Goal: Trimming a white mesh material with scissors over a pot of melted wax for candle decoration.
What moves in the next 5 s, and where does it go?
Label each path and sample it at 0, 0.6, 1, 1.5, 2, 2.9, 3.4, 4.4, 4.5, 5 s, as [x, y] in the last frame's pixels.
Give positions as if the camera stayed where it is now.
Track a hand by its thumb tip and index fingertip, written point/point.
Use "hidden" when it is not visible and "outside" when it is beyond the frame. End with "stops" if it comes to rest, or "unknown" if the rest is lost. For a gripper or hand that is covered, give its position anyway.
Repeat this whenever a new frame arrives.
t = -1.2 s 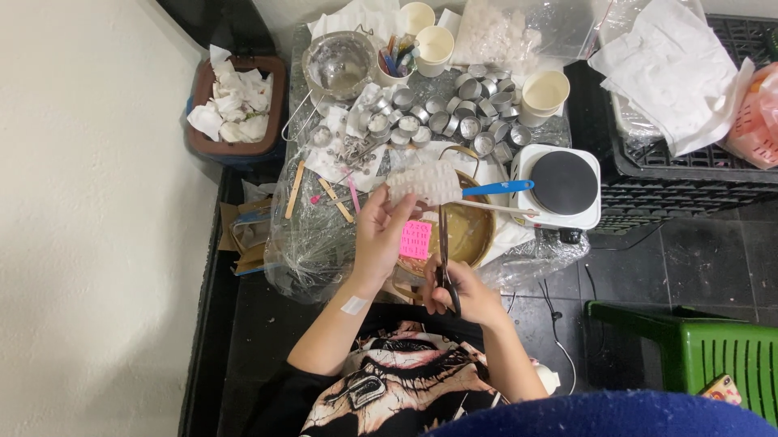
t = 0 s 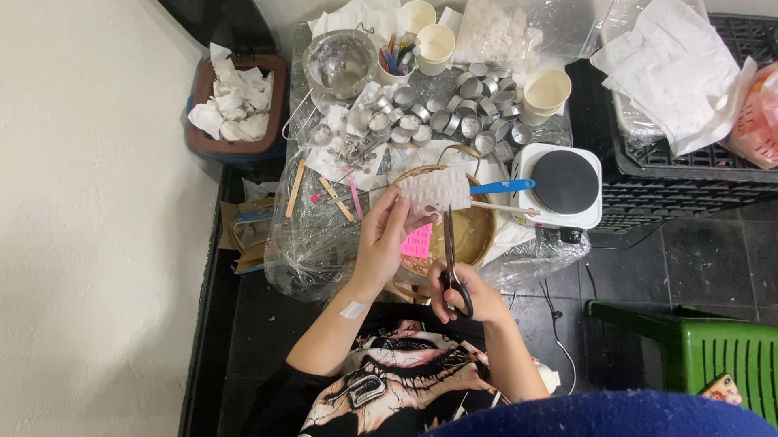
black-handled scissors: [450, 263] [448, 264] [450, 267] [454, 270] [459, 271] [466, 278] [470, 285] [469, 259] stops
white mesh piece: [434, 191] [433, 193] [435, 199] [439, 201] [442, 204] [444, 221] [443, 235] [470, 220] [471, 221] [477, 211]
left hand: [402, 203]/[413, 190] [426, 208]/[425, 188] [426, 214]/[425, 198] [426, 211]/[430, 187] [430, 211]/[439, 189] [434, 229]/[453, 208] [432, 247]/[463, 224] [448, 217]/[443, 203] stops
right hand: [452, 295]/[440, 290] [447, 298]/[441, 289] [444, 299]/[443, 289] [450, 300]/[452, 293] [458, 301]/[461, 298] [483, 309]/[475, 308] [485, 317]/[487, 312] [468, 287]/[469, 289] [471, 288]/[470, 288] [464, 291]/[465, 290]

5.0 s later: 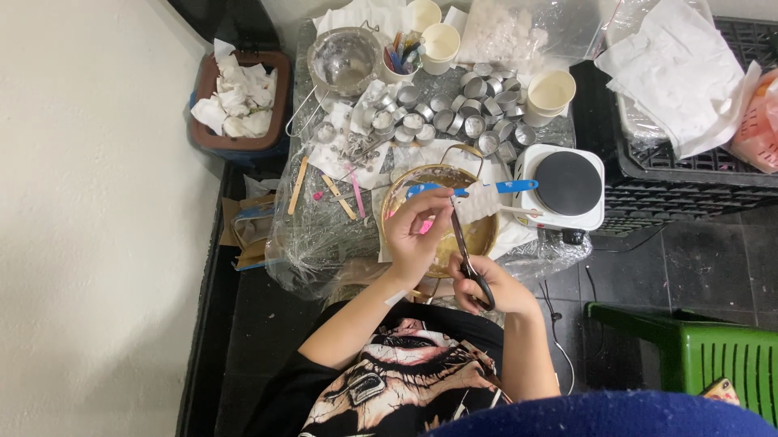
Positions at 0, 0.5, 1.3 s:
white mesh piece: [478, 203] [457, 218] [457, 218]
left hand: [448, 211]/[445, 201] [435, 205]/[438, 195] [421, 201]/[423, 194]
right hand: [463, 285]/[464, 284] [480, 295]/[462, 293] [456, 295]/[457, 284]

